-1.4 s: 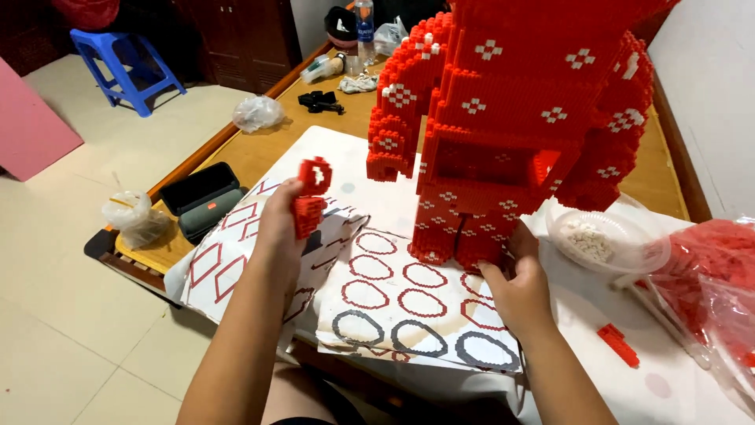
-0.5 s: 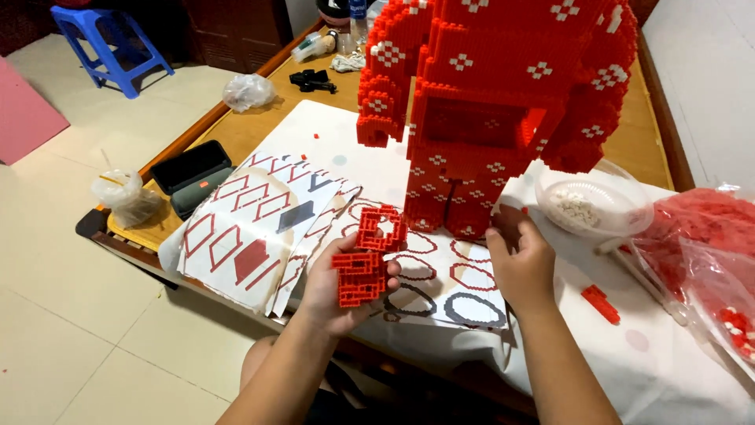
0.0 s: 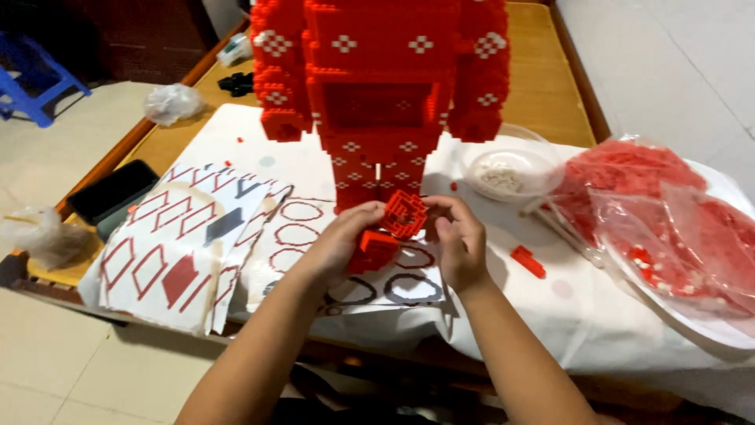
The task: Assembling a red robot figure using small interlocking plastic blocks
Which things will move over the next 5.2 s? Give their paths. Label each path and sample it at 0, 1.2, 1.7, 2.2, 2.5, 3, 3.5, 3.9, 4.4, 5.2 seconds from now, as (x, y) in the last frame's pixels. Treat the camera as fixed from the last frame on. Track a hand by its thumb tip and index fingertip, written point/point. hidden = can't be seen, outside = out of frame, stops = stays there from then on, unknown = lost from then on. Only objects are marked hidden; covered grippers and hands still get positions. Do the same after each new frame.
chunky hollow red block assembly: (375, 250) (391, 232) (389, 234) (387, 233) (395, 229) (400, 229) (400, 230) (401, 230) (402, 235) (407, 232)
square red block frame: (403, 214) (419, 232) (410, 245) (434, 248) (440, 249) (455, 251) stops
narrow red block strip: (527, 261) (527, 261) (527, 261) (527, 261) (527, 261) (527, 261) (527, 261) (527, 261) (531, 263) (488, 257)
left hand: (383, 212)/(398, 215) (385, 215)/(410, 210) (383, 204)/(411, 218) (386, 213)/(406, 214) (397, 221)/(407, 210) (405, 231)/(404, 210) (395, 217)/(413, 216) (402, 225)/(411, 213) (401, 232)/(413, 218) (405, 239)/(413, 213)
right hand: (435, 218)/(420, 202) (424, 209)/(428, 196) (432, 209)/(436, 204) (461, 222)/(469, 218) (402, 233)/(405, 208) (409, 226)/(410, 209) (407, 235)/(413, 213) (401, 232)/(407, 212) (525, 267)/(541, 252) (497, 262)/(480, 258)

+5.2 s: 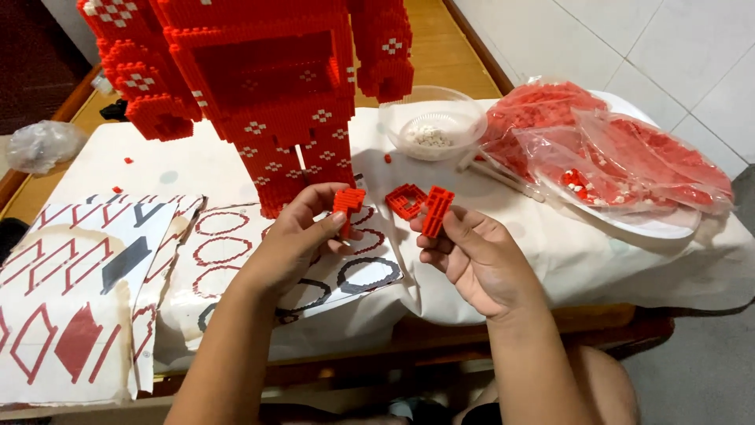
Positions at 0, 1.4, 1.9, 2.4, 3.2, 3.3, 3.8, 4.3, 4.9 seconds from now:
narrow red block strip: (435, 211) (417, 224) (415, 228) (426, 238) (406, 196) (406, 201) (425, 182) stops
left hand: (345, 215)/(349, 188) (339, 209)/(351, 189) (339, 208)/(350, 188) (341, 213)/(352, 191) (309, 192)/(353, 188) (315, 194)/(352, 186) (328, 199)/(351, 184) (359, 240)/(343, 175) (366, 248)/(354, 177)
right hand: (445, 214)/(428, 215) (423, 230)/(411, 220) (420, 231)/(404, 213) (433, 255)/(411, 226) (392, 206)/(397, 182) (394, 205)/(401, 187) (354, 224)/(368, 179) (364, 231)/(361, 195) (361, 230)/(362, 186)

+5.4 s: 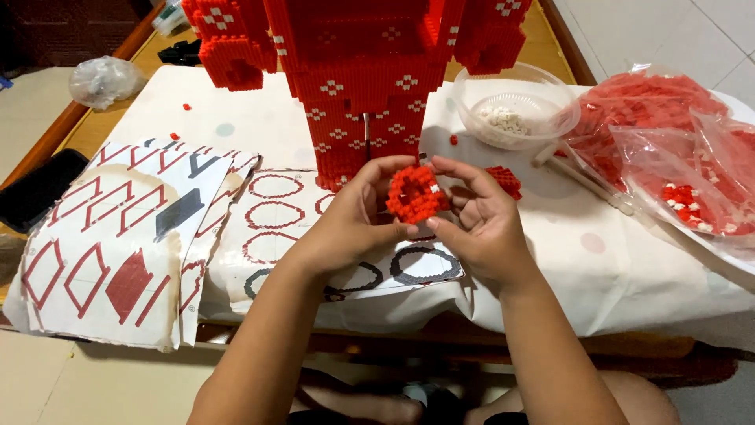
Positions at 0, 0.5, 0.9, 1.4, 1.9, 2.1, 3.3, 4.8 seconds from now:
chunky hollow red block assembly: (415, 195) (422, 192) (407, 189) (417, 196) (423, 199) (425, 200) (399, 215) (414, 235)
left hand: (423, 235)/(420, 159) (425, 228)/(424, 170) (385, 195)/(415, 171) (386, 199)/(417, 163) (421, 217)/(427, 175) (433, 237)/(430, 182) (424, 228)/(420, 186) (404, 181)/(409, 173)
right hand: (426, 223)/(433, 162) (429, 224)/(445, 166) (434, 216)/(435, 175) (427, 210)/(433, 166) (422, 205)/(433, 185) (424, 198)/(435, 186) (440, 214)/(447, 195) (388, 217)/(391, 168)

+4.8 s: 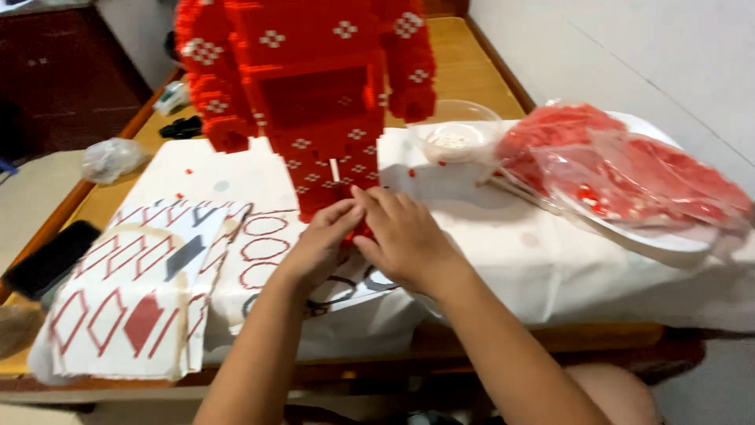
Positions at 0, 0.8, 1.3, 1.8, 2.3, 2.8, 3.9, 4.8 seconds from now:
chunky hollow red block assembly: (357, 234) (378, 234) (283, 252) (207, 201) (220, 206) stops
square red block frame: hidden hidden (307, 258) (223, 207) (232, 193) stops
instruction sheet with diamond patterns: (144, 281) (144, 281) (144, 281) (144, 281) (144, 281) (150, 287) (156, 274) (145, 261)
left hand: (367, 208)/(374, 203) (376, 227)/(381, 213) (291, 241)/(281, 225) (228, 189)/(215, 186) (171, 215)/(142, 222) (209, 222)/(169, 220) (180, 293)/(139, 239) (203, 338)/(207, 269)
right hand: (356, 238)/(355, 199) (362, 261)/(361, 198) (413, 190)/(392, 186) (398, 211)/(389, 203) (403, 211)/(393, 208) (413, 203)/(404, 202) (407, 207)/(397, 207) (392, 238)/(383, 215)

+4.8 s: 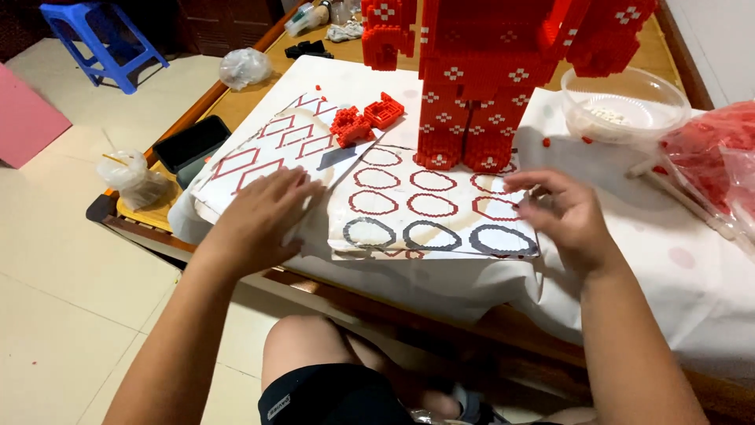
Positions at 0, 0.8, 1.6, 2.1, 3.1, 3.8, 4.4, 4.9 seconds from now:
clear bag of mixed red and white blocks: (734, 195) (734, 195) (734, 195) (734, 195) outside outside outside outside
left hand: (302, 246)/(321, 184) (453, 259)/(445, 228) (498, 307)/(491, 249) (516, 201)/(511, 197) (507, 192)/(504, 198) stops
right hand: (515, 208)/(508, 181) (554, 169)/(541, 175) (547, 175)/(536, 180) (576, 178)/(567, 189) outside outside outside outside

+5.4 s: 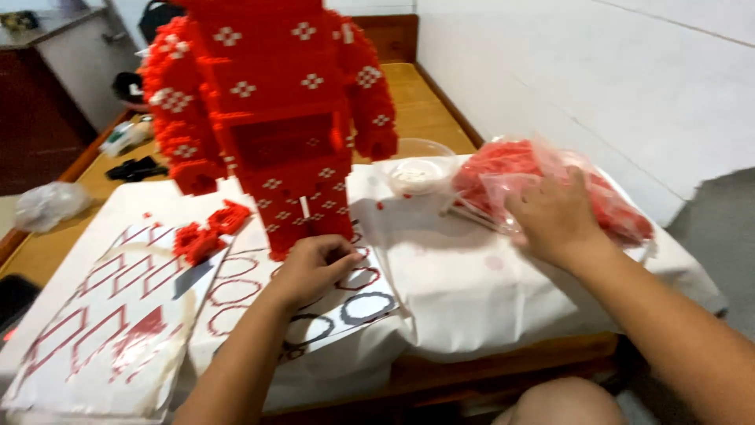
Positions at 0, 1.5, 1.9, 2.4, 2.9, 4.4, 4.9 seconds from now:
clear flat bag of red blocks: (602, 201) (594, 187) (594, 187) (594, 187) hidden hidden hidden
left hand: (358, 259)/(358, 261) (356, 251)/(353, 258) (273, 217)/(260, 224) (303, 211)/(251, 191) (279, 178)/(239, 176) (282, 177)/(261, 173) (238, 167)/(242, 156)
right hand: (511, 228)/(515, 201) (447, 214)/(461, 207) (361, 226)/(369, 209) (322, 188)/(335, 162) (337, 186)/(334, 167) (334, 193)/(346, 180) (328, 196)/(338, 177)

